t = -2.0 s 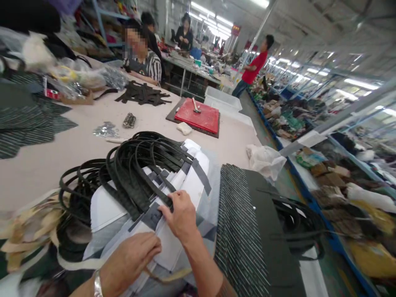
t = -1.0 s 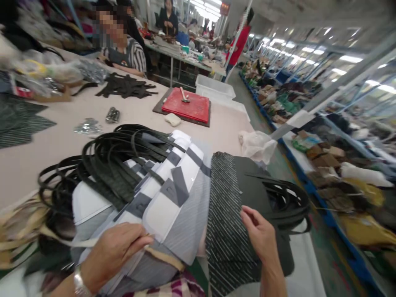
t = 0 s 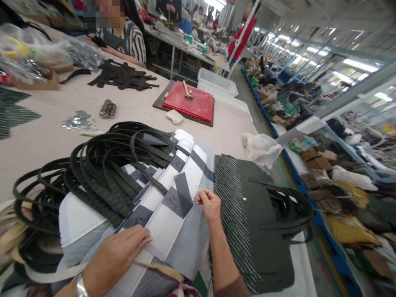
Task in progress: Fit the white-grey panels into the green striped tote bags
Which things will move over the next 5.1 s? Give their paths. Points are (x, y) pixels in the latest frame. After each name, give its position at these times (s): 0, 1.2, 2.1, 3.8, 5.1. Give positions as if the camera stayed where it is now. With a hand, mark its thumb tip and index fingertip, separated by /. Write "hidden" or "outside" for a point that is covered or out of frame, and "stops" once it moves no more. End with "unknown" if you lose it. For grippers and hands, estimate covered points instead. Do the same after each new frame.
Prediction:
green striped bag panel with handle and white-grey backing: (181, 214) (183, 213) (250, 227) (250, 227) hidden
green striped bag panel with handle and white-grey backing: hidden hidden (171, 220) (171, 220) (255, 232)
long tangled tan tape strip: (12, 239) outside outside outside outside
left hand: (150, 242)/(150, 244) (140, 250)/(146, 255) (151, 264)/(141, 265) (133, 237)/(136, 239) (135, 278)/(128, 274)
right hand: (198, 191)/(196, 194) (156, 191)/(162, 183) (278, 232)/(276, 227) (181, 199)/(190, 196) (300, 241)/(299, 241)

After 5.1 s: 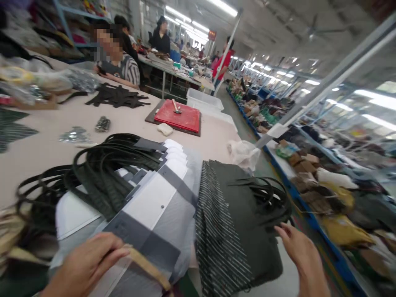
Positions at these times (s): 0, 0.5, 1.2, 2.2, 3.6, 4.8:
green striped bag panel with handle and white-grey backing: (238, 223) (220, 212) (220, 212) (220, 212) (220, 212) hidden
green striped bag panel with handle and white-grey backing: (155, 223) (155, 223) (155, 223) (155, 223) (146, 228) (243, 220)
long tangled tan tape strip: (11, 235) outside outside outside outside hidden
left hand: (127, 252)/(120, 255) (122, 260)/(108, 264) (115, 239)/(117, 250) (117, 226)/(123, 228) (90, 262)/(101, 265) unknown
right hand: (274, 224)/(275, 225) (127, 253)/(120, 251) (141, 223)/(138, 228) (159, 206)/(162, 209) (103, 217)/(113, 204) (278, 222)/(280, 219)

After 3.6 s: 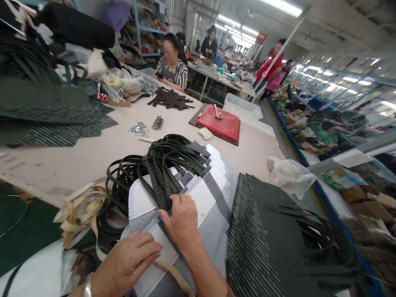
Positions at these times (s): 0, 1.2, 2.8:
green striped bag panel with handle and white-grey backing: (198, 235) (288, 259) (280, 242)
long tangled tan tape strip: (80, 210) hidden (93, 213)
right hand: (161, 210)/(169, 200) (348, 284)/(348, 281) (215, 220)/(212, 223)

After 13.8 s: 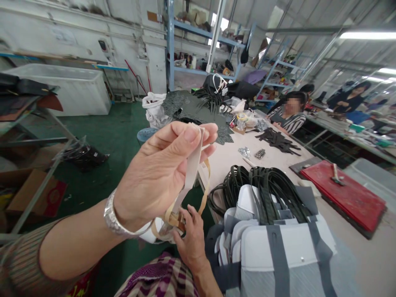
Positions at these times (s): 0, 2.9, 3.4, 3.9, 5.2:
long tangled tan tape strip: (178, 213) (170, 216) (201, 139) hidden (199, 138)
right hand: (179, 231)/(180, 213) (179, 205)/(180, 209) (209, 139)/(218, 135) (148, 195)/(158, 170) (191, 193)/(185, 187)

